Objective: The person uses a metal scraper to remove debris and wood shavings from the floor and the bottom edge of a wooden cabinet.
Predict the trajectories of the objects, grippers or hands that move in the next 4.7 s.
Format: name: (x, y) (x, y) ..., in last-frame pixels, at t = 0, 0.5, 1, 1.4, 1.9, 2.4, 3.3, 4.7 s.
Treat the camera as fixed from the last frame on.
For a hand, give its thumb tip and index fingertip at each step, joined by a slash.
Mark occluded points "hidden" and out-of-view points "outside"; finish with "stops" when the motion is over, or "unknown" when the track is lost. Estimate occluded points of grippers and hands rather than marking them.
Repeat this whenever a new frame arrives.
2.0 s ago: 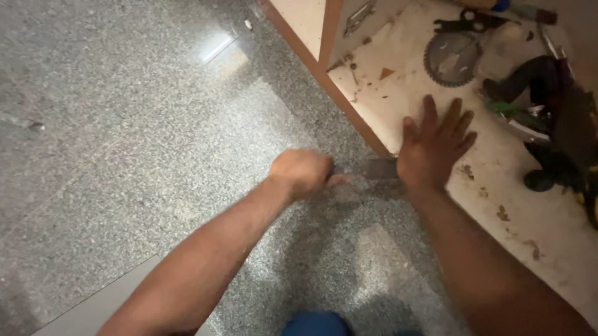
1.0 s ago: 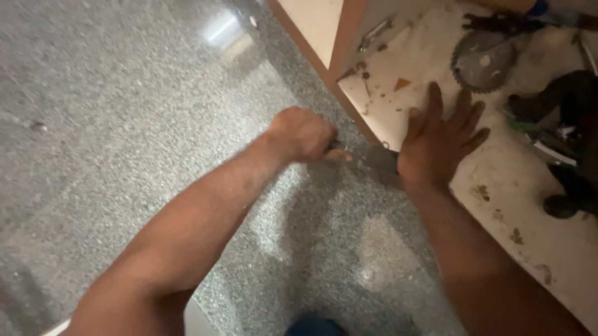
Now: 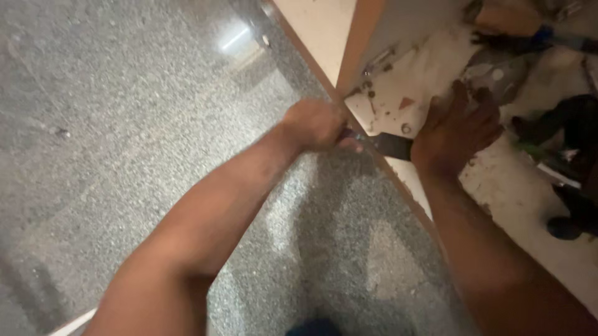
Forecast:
wide metal scraper (chisel) with blue-collared handle: (366, 141) (339, 257) outside outside outside outside outside outside
left hand: (359, 152)/(347, 137) (344, 276)/(335, 269) outside outside outside outside/(481, 329) outside/(460, 330) (472, 332)/(460, 331)
right hand: (435, 100)/(460, 81) (433, 239)/(463, 208) outside outside outside outside outside outside

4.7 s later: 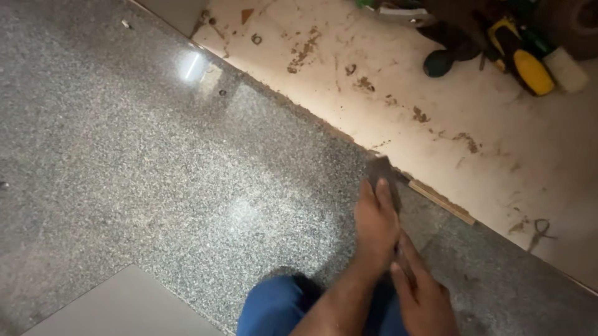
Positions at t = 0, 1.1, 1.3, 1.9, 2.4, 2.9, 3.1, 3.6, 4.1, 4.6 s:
wide metal scraper (chisel) with blue-collared handle: (394, 217) (396, 216) (401, 227) (383, 205) (377, 200) (370, 205) (373, 210) (367, 203) stops
left hand: (383, 181)/(383, 188) (393, 182)/(389, 184) (391, 179)/(386, 177) (377, 173)/(376, 176) (372, 164)/(367, 167) (364, 167)/(361, 175) (365, 168)/(362, 175) (359, 166)/(356, 173) (353, 159)/(351, 165) (351, 153)/(349, 160)
right hand: (395, 263)/(404, 231) (385, 272)/(399, 239) (386, 266)/(397, 234) (379, 256)/(387, 227) (374, 253)/(380, 226) (367, 255)/(375, 228) (366, 256)/(375, 227) (361, 249)/(369, 220) (359, 244)/(367, 217) (359, 236)/(369, 209)

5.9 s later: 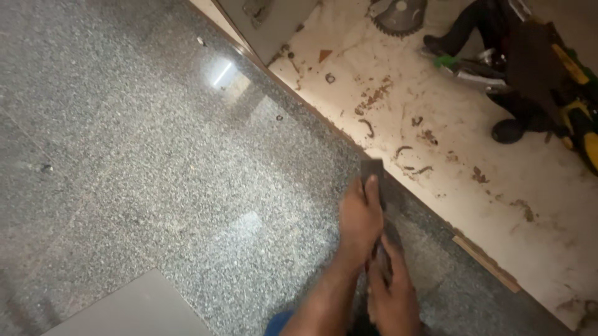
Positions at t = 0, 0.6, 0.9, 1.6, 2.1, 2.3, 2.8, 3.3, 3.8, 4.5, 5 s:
wide metal scraper (chisel) with blue-collared handle: (377, 221) (369, 216) (367, 204) (374, 203) (369, 196) (373, 207) (379, 206) (371, 192) (364, 189) (366, 209) (364, 203)
left hand: (371, 173)/(366, 175) (367, 164)/(360, 165) (367, 164)/(363, 173) (367, 162)/(363, 170) (359, 162)/(359, 171) (358, 161)/(358, 171) (357, 158)/(356, 166) (353, 155)/(354, 162) (356, 157)/(353, 162) (351, 153)/(345, 155) (353, 155)/(350, 162)
right hand: (374, 253)/(385, 229) (358, 248)/(374, 220) (364, 249)/(375, 223) (370, 248)/(380, 224) (372, 251)/(380, 220) (375, 249)/(384, 218) (382, 241)/(383, 208) (380, 237)/(384, 208) (362, 237)/(371, 213) stops

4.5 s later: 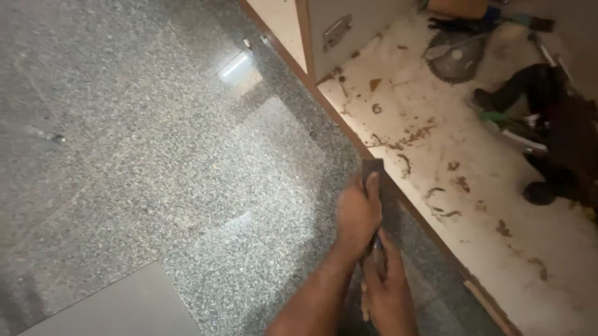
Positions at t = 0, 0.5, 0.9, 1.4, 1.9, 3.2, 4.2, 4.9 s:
wide metal scraper (chisel) with blue-collared handle: (376, 220) (373, 214) (366, 203) (357, 199) (343, 211) (394, 218) stops
left hand: (372, 163)/(363, 165) (373, 166)/(366, 172) (367, 161)/(363, 166) (357, 144)/(353, 152) (351, 164)/(351, 171) (380, 216)/(401, 211) (387, 216)/(410, 212) (387, 213)/(409, 207)
right hand: (364, 248)/(376, 222) (363, 247)/(374, 222) (358, 243)/(372, 218) (344, 221)/(361, 197) (350, 242)/(365, 217) (412, 212)/(395, 215) (419, 218)/(400, 217) (412, 211)/(391, 210)

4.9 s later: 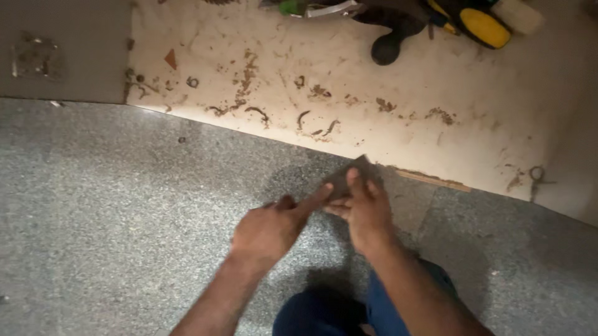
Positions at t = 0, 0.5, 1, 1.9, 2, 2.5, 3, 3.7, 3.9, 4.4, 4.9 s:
wide metal scraper (chisel) with blue-collared handle: (320, 197) (325, 201) (362, 248) (450, 291) (448, 293) (529, 273) (530, 275) (527, 259) (523, 237) (533, 252) (524, 261)
left hand: (295, 213)/(324, 180) (306, 224)/(329, 189) (363, 265)/(358, 222) (419, 264)/(415, 249) (412, 256)/(410, 245) (500, 233)/(496, 224) (505, 227)/(498, 216) (502, 211)/(501, 212) (504, 211)/(498, 211) (498, 211)/(496, 216) (493, 207)/(489, 215)
right hand: (343, 172)/(335, 174) (354, 178)/(343, 184) (400, 227)/(388, 228) outside/(488, 305) outside/(477, 304) (557, 329)/(552, 288) (546, 314)/(546, 282) (542, 308)/(544, 273) (547, 306)/(550, 273) (540, 308)/(541, 274) (532, 305)/(533, 274)

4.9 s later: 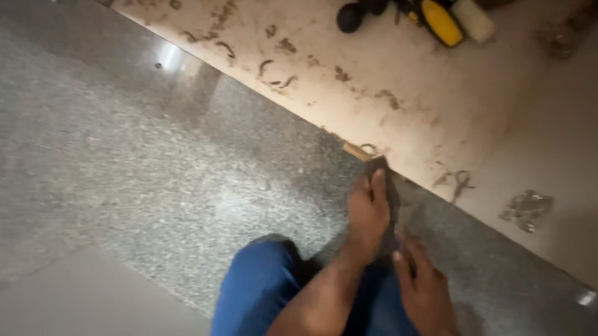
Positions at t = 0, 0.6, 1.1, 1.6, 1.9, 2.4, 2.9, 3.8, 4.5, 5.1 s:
wide metal scraper (chisel) with blue-collared handle: (393, 216) (390, 211) (389, 211) (386, 201) (384, 198) (386, 196) (381, 200) (373, 205) (365, 187) (447, 236)
left hand: (378, 169)/(376, 180) (378, 172)/(375, 172) (373, 169)/(369, 166) (373, 161)/(368, 175) (376, 161)/(372, 170) (375, 153)/(373, 168) (372, 155)/(368, 164) (361, 152)/(361, 165) (348, 135)/(351, 138) (411, 199)/(408, 194)
right hand: (394, 250)/(398, 227) (394, 255)/(400, 232) (385, 251)/(392, 229) (380, 246)/(389, 222) (383, 248)/(394, 226) (383, 243)/(394, 218) (377, 244)/(387, 219) (372, 245)/(383, 220) (363, 229)/(372, 203) (459, 277)/(462, 251)

